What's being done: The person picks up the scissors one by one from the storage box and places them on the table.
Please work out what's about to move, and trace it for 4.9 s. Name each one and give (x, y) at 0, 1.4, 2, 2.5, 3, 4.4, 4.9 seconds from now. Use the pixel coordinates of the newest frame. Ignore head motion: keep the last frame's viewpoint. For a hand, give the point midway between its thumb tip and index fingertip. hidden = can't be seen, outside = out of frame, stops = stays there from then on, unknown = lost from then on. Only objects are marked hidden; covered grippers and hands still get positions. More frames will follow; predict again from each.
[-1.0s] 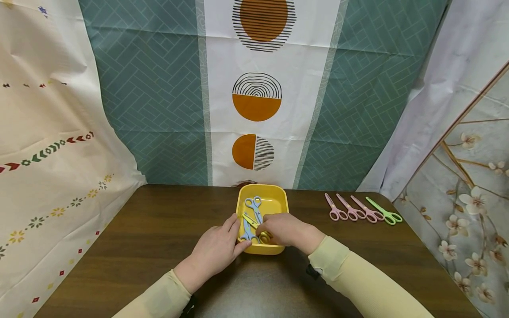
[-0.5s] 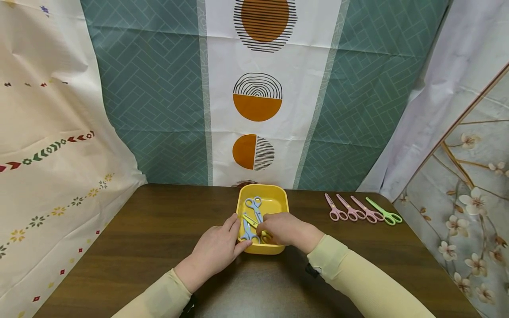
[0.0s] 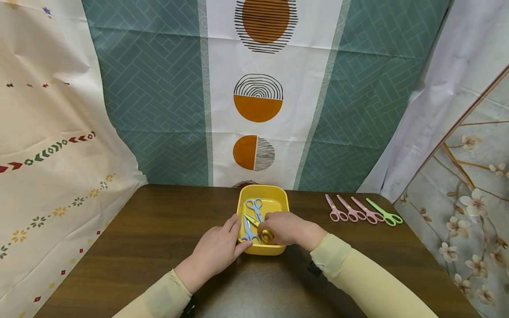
yellow scissors: (257, 227) (269, 212) (276, 207) (284, 206) (294, 204) (317, 212) (317, 223)
right hand: (262, 241) (269, 228) (274, 224) (281, 222) (290, 219) (312, 226) (313, 238)

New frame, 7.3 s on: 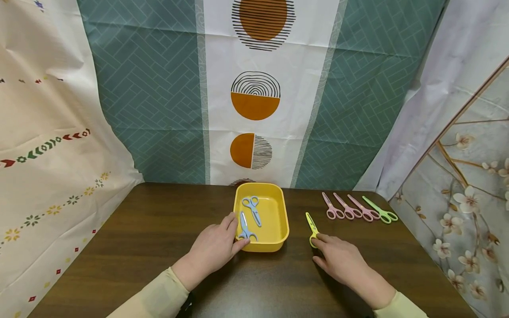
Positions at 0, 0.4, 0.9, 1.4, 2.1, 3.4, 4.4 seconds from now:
yellow scissors: (314, 230) (314, 230) (314, 228) (314, 222) (311, 213) (315, 205) (316, 205)
right hand: (311, 252) (310, 252) (309, 250) (308, 243) (304, 232) (308, 221) (309, 222)

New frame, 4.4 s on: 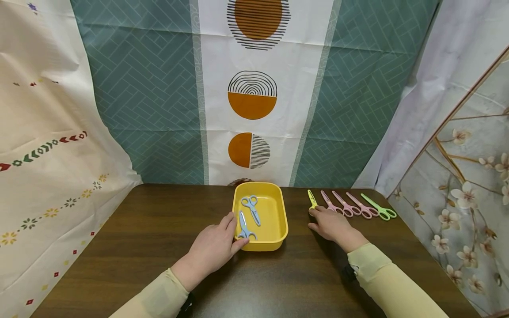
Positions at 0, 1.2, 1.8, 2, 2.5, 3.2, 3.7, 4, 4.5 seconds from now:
right hand: (308, 220) (297, 210) (280, 212) (276, 214) (263, 225) (251, 238) stops

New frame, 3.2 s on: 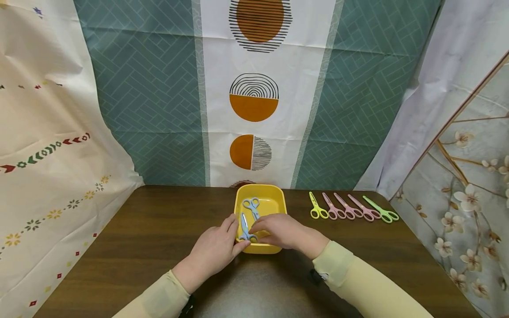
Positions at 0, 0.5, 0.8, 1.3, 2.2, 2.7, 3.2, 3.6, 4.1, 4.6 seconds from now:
light blue scissors: (246, 230) (245, 230) (244, 229) (248, 224) (251, 222) (251, 223) (252, 222) (253, 222) (257, 218) (264, 212)
right hand: (252, 240) (247, 244) (247, 245) (250, 243) (252, 237) (252, 238) (251, 238) (252, 236) (256, 230) (263, 226)

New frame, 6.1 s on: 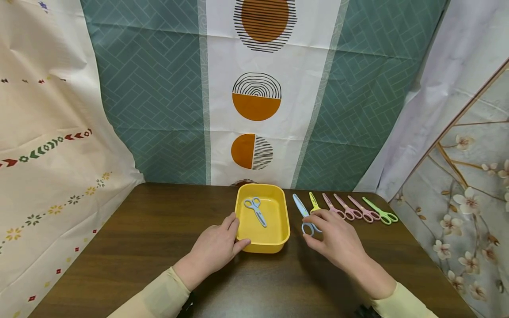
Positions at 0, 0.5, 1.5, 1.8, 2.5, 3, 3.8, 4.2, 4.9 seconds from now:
light blue scissors: (305, 214) (316, 218) (319, 240) (320, 242) (321, 243) (321, 244) (321, 245) (323, 244) (333, 243)
right hand: (303, 230) (313, 235) (317, 255) (318, 258) (319, 261) (318, 262) (316, 265) (317, 265) (327, 262)

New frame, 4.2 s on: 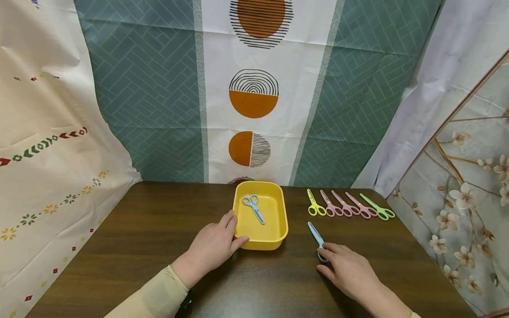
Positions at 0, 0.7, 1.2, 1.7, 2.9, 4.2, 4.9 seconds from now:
light blue scissors: (321, 241) (331, 240) (342, 239) (353, 239) (381, 238) (399, 237) (399, 237)
right hand: (315, 262) (324, 258) (334, 258) (345, 257) (374, 253) (393, 251) (394, 251)

